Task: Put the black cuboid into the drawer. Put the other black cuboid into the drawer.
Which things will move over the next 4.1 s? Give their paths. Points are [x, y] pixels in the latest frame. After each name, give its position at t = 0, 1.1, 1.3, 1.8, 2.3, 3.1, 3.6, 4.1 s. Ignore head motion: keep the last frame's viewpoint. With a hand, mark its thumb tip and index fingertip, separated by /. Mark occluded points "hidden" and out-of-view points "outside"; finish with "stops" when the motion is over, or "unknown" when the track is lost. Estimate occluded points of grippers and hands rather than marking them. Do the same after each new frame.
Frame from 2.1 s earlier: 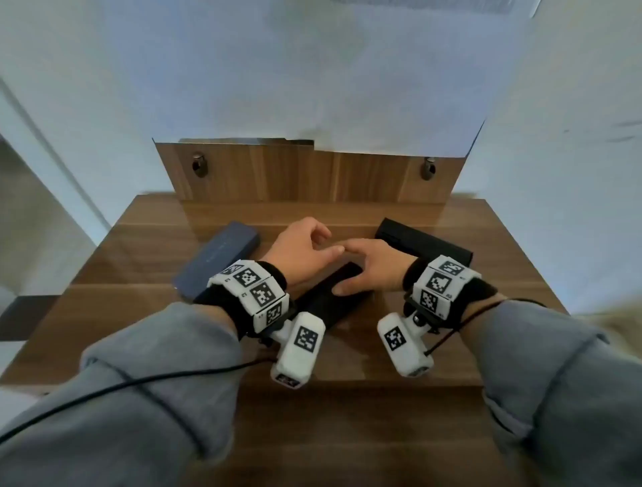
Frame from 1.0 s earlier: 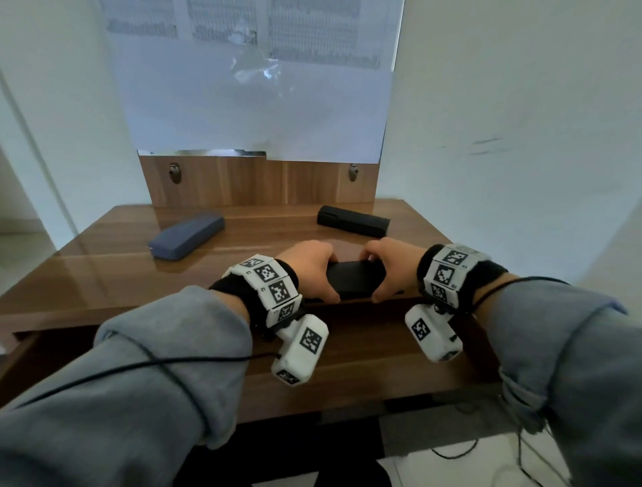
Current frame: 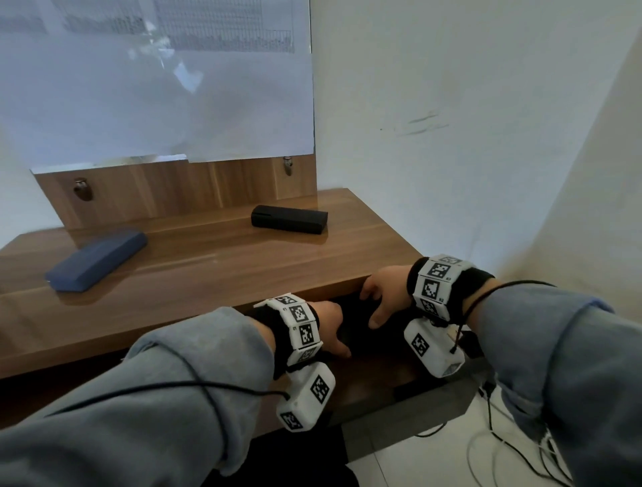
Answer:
black cuboid case: [359, 325] [334, 355] [359, 361] stops
black cuboid case: [289, 219] [289, 219] [289, 219] [289, 219] [292, 219] [315, 250] [355, 295] [356, 313]
left hand: [351, 352]/[334, 326] [340, 342]/[321, 336] [338, 348]/[317, 341] [315, 311]/[307, 308] [273, 237]/[268, 231] [298, 266]/[280, 228] [324, 321]/[320, 293] [328, 342]/[318, 314]
right hand: [370, 325]/[361, 295] [338, 380]/[353, 395] [339, 387]/[354, 403] [317, 314]/[319, 319] [303, 237]/[322, 206] [332, 254]/[334, 238] [400, 302]/[384, 274] [381, 308]/[377, 286]

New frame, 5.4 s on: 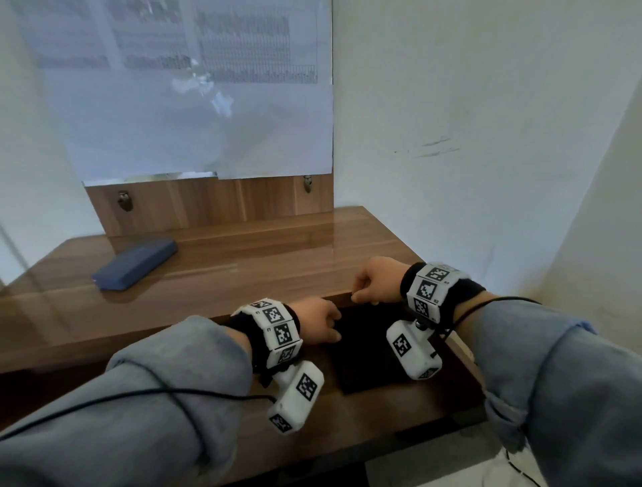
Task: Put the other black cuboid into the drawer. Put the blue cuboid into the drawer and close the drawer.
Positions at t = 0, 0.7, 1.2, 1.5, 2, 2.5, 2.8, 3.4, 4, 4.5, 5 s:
blue cuboid case: [135, 264] [137, 256] [142, 259] [196, 272] [234, 291] [254, 298] [269, 305] [361, 363] [403, 391] [412, 386] [406, 403]
left hand: [340, 332]/[339, 310] [151, 276]/[117, 262] [146, 278]/[118, 276] [171, 293]/[167, 266] [207, 316]/[213, 278] [223, 326]/[230, 289] [242, 335]/[242, 292] [320, 380]/[316, 357] [377, 420]/[353, 403] [385, 421]/[367, 396] [375, 381]/[352, 373]
right hand: [352, 296]/[356, 297] [199, 279]/[206, 279] [195, 276]/[201, 277] [211, 277]/[216, 252] [253, 303]/[252, 270] [271, 312]/[272, 280] [292, 319]/[285, 280] [329, 306]/[342, 276] [371, 309]/[376, 282] [381, 314]/[383, 288] [383, 357]/[383, 331]

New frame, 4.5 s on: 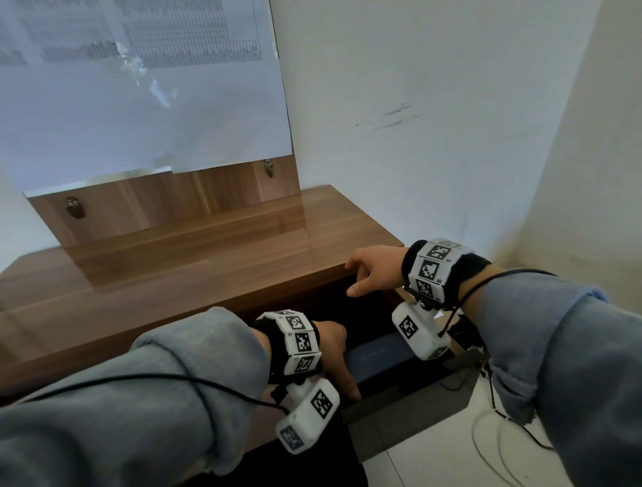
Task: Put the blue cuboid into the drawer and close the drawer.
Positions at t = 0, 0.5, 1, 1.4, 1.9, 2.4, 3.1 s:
blue cuboid case: [381, 356] [376, 373] hidden hidden hidden hidden hidden
wooden drawer with black front: [256, 410] [256, 410] [208, 386] [205, 385] [218, 371] [209, 358] [191, 353]
left hand: [359, 393]/[341, 372] [343, 357]/[322, 352] [283, 469]/[285, 421] [276, 437]/[274, 366] [220, 382]/[211, 291] [186, 351]/[187, 302] [168, 324]/[180, 306]
right hand: [347, 291]/[349, 265] [348, 332]/[350, 306] [321, 438]/[318, 405] [312, 411]/[304, 382] [295, 349]/[265, 278] [278, 308]/[270, 286] [272, 291]/[264, 280]

